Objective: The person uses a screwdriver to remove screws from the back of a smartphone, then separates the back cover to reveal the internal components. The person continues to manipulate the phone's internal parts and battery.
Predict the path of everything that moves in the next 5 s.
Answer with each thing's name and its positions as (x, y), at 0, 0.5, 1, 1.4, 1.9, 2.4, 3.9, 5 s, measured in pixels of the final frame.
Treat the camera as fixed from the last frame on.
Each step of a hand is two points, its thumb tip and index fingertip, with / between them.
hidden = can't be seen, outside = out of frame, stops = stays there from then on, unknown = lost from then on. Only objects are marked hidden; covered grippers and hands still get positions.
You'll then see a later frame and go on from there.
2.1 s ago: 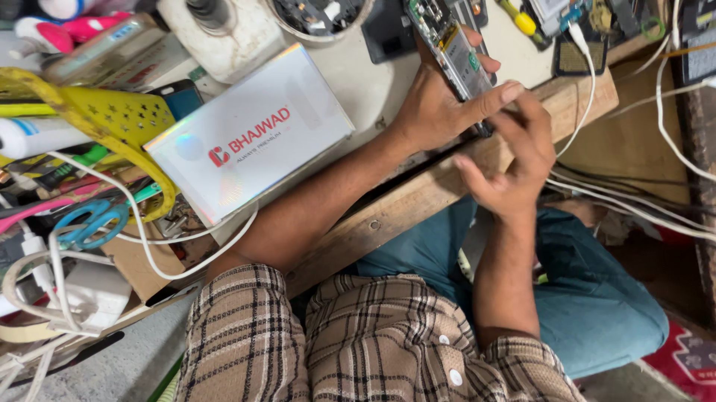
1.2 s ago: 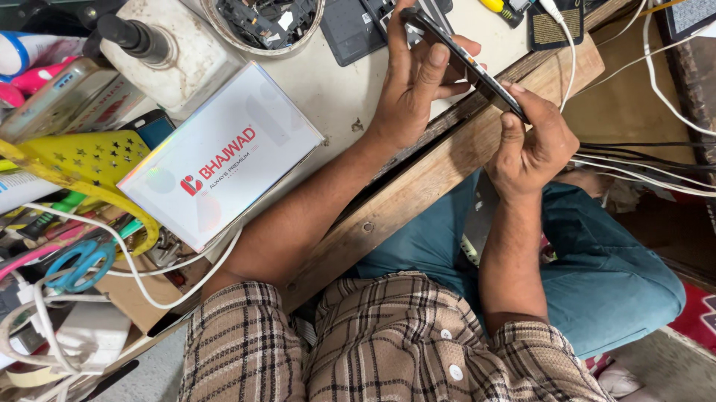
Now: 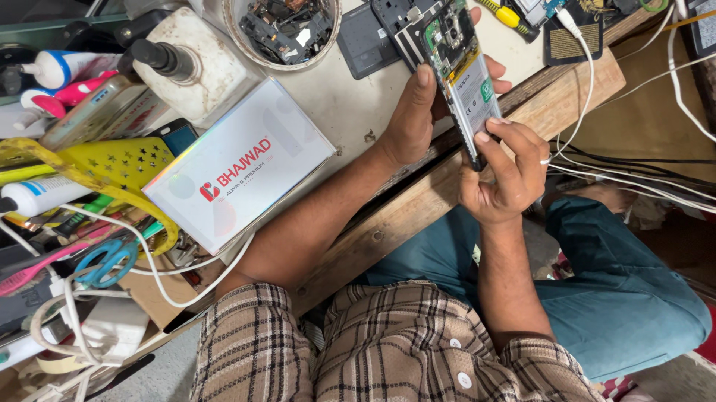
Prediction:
opened smartphone with exposed battery: (465, 80) (467, 84) (463, 80) (418, 76) (407, 82) (412, 102) (467, 97) (494, 94)
blue-edged phone housing with silver panel: (405, 27) (405, 27) (405, 27) (405, 27) (458, 69) (620, 72) (705, 166) (553, 172)
left hand: (419, 79)/(473, 18) (457, 86)/(450, 51) (448, 84)/(448, 22) (371, 54)/(421, 4) (350, 59)/(410, 8) (366, 80)/(425, 38) (472, 98)/(491, 38) (545, 141)/(525, 42)
right hand: (461, 144)/(479, 136) (499, 124)/(491, 107) (490, 124)/(483, 105) (500, 113)/(530, 74) (458, 105)/(473, 54) (645, 119)/(577, 73) (643, 190)/(614, 162) (524, 148)/(521, 140)

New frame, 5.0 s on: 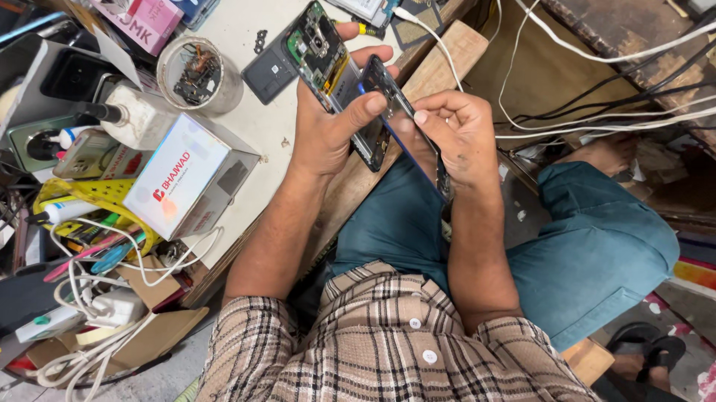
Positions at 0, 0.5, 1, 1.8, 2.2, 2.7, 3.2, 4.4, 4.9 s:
opened smartphone with exposed battery: (336, 80) (343, 85) (349, 85) (333, 86) (333, 90) (335, 84) (348, 83) (375, 57) (376, 58)
blue-edged phone housing with silver panel: (407, 127) (408, 134) (407, 136) (395, 142) (387, 147) (355, 152) (348, 155) (374, 127) (378, 128)
left hand: (382, 104)/(354, 30) (389, 107)/(359, 34) (396, 110)/(365, 38) (362, 136)/(364, 46) (347, 132)/(366, 48) (327, 118)/(371, 55) (337, 108)/(386, 60) (352, 82)/(409, 44) (351, 85)/(413, 47)
right hand: (419, 115)/(415, 109) (422, 116)/(417, 111) (422, 116)/(421, 111) (417, 129)/(425, 116) (413, 134)/(432, 104) (403, 136)/(404, 125) (403, 130)/(406, 121) (383, 169)/(374, 138) (388, 169)/(378, 141)

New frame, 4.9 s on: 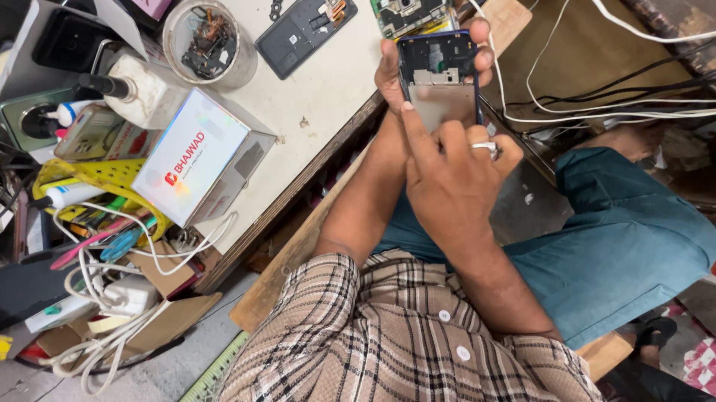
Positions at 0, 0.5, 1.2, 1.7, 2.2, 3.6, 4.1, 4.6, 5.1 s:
opened smartphone with exposed battery: (414, 18) (370, 19) (365, 24) (372, 24) (368, 27) (384, 9) (368, 28) (432, 34) (572, 53)
blue-edged phone housing with silver panel: (441, 96) (401, 100) (386, 100) (393, 103) (393, 103) (421, 80) (421, 81) (488, 89) (598, 96)
tiny phone side button: hidden hidden (624, 114) (603, 112) (603, 122) hidden hidden hidden hidden
left hand: (383, 48)/(457, 5) (346, 41)/outside (352, 34)/(396, 14) (359, 37)/(404, 16) (359, 38)/(402, 15) (381, 13)/outside (375, 33)/outside (457, 39)/outside outside
right hand: (422, 145)/(415, 113) (650, 121)/(668, 95) (631, 121)/(644, 111) (619, 119)/(621, 105) (614, 126)/(621, 116) outside unknown

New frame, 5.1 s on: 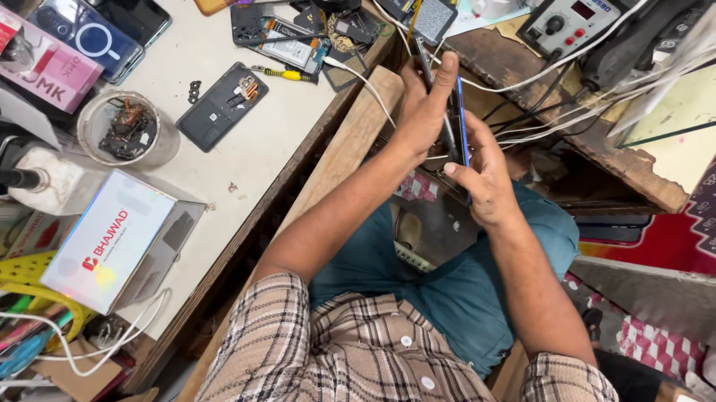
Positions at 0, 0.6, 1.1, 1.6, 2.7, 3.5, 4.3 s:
opened smartphone with exposed battery: (439, 103) (441, 102) (442, 103) (430, 107) (396, 107) (404, 88) (393, 111)
blue-edged phone housing with silver panel: (462, 132) (473, 134) (471, 135) (470, 147) (473, 138) (222, 131) (227, 127)
left hand: (441, 63)/(432, 59) (440, 101)/(426, 58) (439, 99)/(432, 59) (370, 83)/(451, 68) (338, 76)/(427, 67) (383, 67)/(426, 81) (352, 79)/(429, 71)
right hand: (448, 168)/(460, 105) (461, 169)/(463, 117) (458, 170)/(463, 115) (463, 189)/(467, 129) (487, 166)/(471, 115) (264, 148)/(207, 126) (427, 143)/(448, 89)

